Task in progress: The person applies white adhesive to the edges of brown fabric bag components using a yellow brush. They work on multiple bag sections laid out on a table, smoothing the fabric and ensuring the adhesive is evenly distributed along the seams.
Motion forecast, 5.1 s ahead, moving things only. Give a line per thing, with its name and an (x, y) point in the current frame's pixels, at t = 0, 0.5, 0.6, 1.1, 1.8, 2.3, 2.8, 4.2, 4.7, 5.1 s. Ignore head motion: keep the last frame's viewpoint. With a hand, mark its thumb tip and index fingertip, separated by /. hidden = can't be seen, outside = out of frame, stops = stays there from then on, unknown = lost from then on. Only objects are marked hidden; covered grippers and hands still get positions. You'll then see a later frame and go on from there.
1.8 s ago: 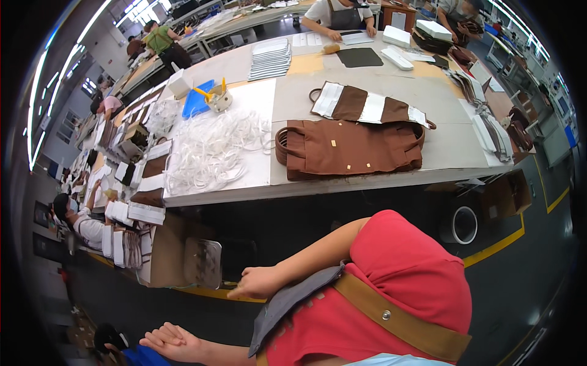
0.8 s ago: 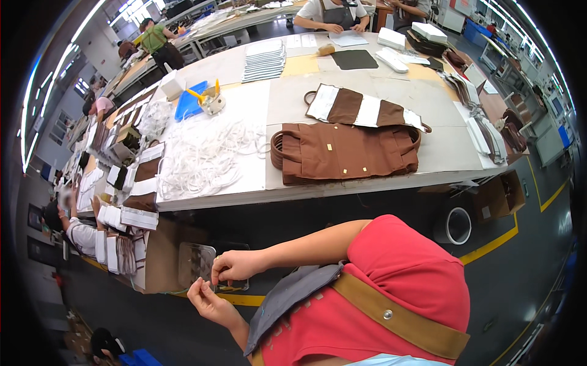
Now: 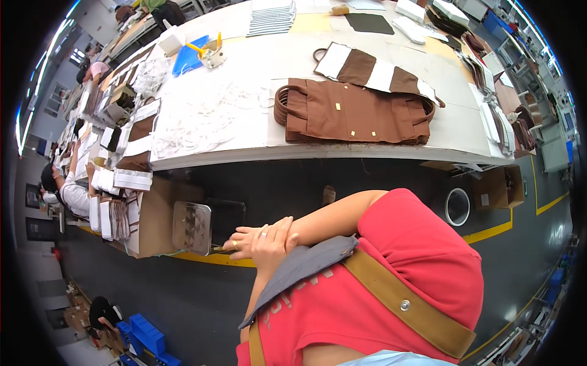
single brown bag panel with white lining: (382, 75) (382, 75) (382, 75) (382, 75) (386, 34) (365, 101) (354, 93) (349, 70) (350, 66) (350, 62)
left hand: (275, 227)/(272, 217) (270, 216)/(296, 217) (275, 194)/(303, 188) (332, 113)/(337, 114) (293, 74)/(311, 79) (343, 88)/(326, 73) (344, 110)/(348, 91) (284, 90)/(271, 85) (304, 75)/(297, 68) (284, 114)/(270, 115)
right hand: (250, 257)/(239, 253) (264, 234)/(243, 224) (284, 225)/(265, 222) (374, 101)/(364, 89) (389, 56)/(377, 52) (399, 83)/(401, 78) (403, 83)/(405, 84) (406, 73)/(407, 72) (386, 70)/(385, 62) (414, 102)/(417, 101)

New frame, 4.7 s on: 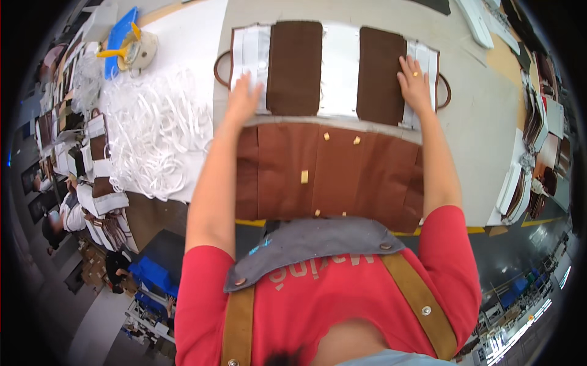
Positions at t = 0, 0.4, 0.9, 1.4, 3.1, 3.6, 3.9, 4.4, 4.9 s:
stack of brown bag panels with handles: (335, 176) (332, 175) (333, 165) (333, 171) (342, 80) stops
left hand: (258, 87)/(248, 71) (228, 169)/(215, 157) (242, 151)/(241, 142) (246, 163)/(252, 156) (205, 92)/(221, 69) (253, 129)/(248, 130) (259, 120)/(256, 129) (253, 123)/(252, 131) (251, 128)/(249, 130)
right hand: (405, 76)/(408, 62) (425, 146)/(431, 138) (417, 148)/(423, 140) (424, 172)/(419, 163) (420, 131)/(412, 109) (321, 114)/(318, 105) (292, 107)/(287, 99) (278, 116)/(259, 105) (276, 116)/(257, 107)

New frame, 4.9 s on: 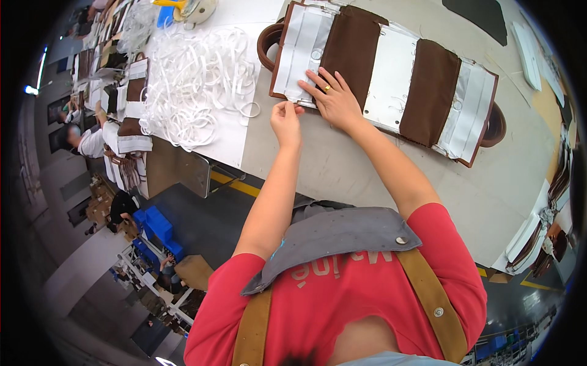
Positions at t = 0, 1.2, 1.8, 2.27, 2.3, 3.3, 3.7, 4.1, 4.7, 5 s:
left hand: (292, 101)/(289, 103) (288, 96)/(275, 97) (291, 78)/(290, 69) (313, 85)/(317, 73) (313, 84)/(317, 73) (468, 66)/(475, 64) (473, 70)/(475, 69) (475, 67)/(477, 66) (473, 69)/(480, 70) (478, 58)/(483, 58)
right hand: (319, 96)/(302, 82) (319, 96)/(302, 82) (318, 11)/(312, 5) (311, 8)/(310, 9) (311, 7)/(310, 10) (484, 83)/(484, 76) (483, 82)/(483, 77) (480, 80)/(480, 77) stops

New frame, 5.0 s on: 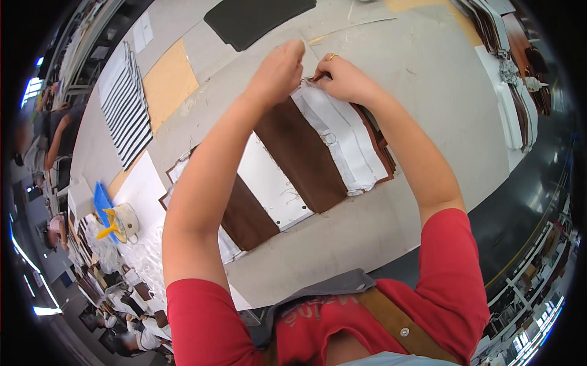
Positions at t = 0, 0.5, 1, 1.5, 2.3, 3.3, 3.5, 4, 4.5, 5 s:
left hand: (298, 67)/(300, 61) (311, 80)/(314, 73) (310, 79)/(313, 75) (306, 73)/(301, 66) (310, 78)/(300, 72) (313, 77)/(302, 69) (311, 72)/(302, 66) (287, 105)/(286, 99) (349, 207)/(349, 201) (355, 191)/(360, 180)
right hand: (319, 80)/(317, 74) (324, 78)/(317, 77) (323, 78)/(316, 78) (321, 78)/(317, 75) (324, 76)/(324, 76) (318, 71)/(320, 68) (331, 54)/(332, 53) (422, 134)/(414, 137) (368, 181)/(366, 183) (369, 176)/(374, 178)

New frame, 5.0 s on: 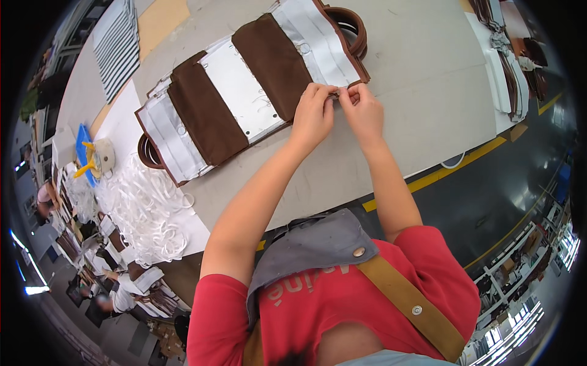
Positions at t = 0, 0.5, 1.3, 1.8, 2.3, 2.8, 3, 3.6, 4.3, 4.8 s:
left hand: (329, 102)/(335, 91) (336, 93)/(341, 80) (333, 97)/(338, 81) (329, 103)/(336, 82) (328, 107)/(339, 84) (331, 107)/(330, 80) (331, 107)/(329, 79) (331, 105)/(331, 78) (328, 104)/(330, 78) (318, 114)/(319, 96)
right hand: (344, 91)/(349, 95) (348, 87)/(348, 90) (350, 84)/(349, 86) (357, 89)/(355, 90) (349, 83)/(348, 87) (349, 87)/(347, 91) (350, 88)/(348, 92) (358, 92)/(356, 94) (352, 85)/(351, 89) (374, 102)/(369, 105)

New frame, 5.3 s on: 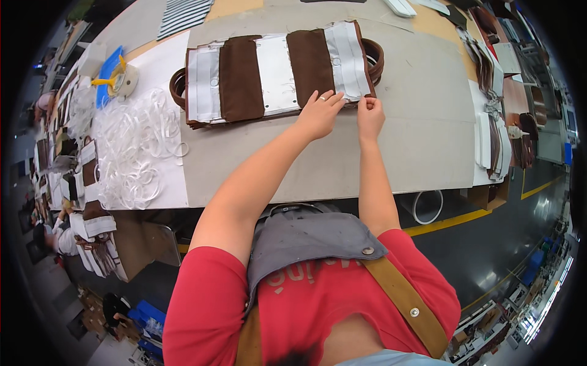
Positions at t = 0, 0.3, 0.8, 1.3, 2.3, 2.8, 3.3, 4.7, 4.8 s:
yellow glue brush: (122, 62) (122, 62) (122, 62) (122, 62) (132, 61) (121, 63) (122, 64) (134, 67) (136, 67)
left hand: (330, 113)/(341, 100) (336, 108)/(353, 94) (336, 104)/(346, 92) (235, 176)/(233, 172) (215, 196)/(217, 190) (210, 195)/(212, 189) (211, 192)/(213, 184) stops
right hand: (363, 97)/(364, 101) (362, 99)/(363, 102) (372, 110)/(370, 113) (391, 91)/(387, 89) (126, 54)/(136, 45) (122, 55)/(128, 56) (130, 54)/(133, 54) (143, 63)/(145, 60) (146, 63)/(148, 60)

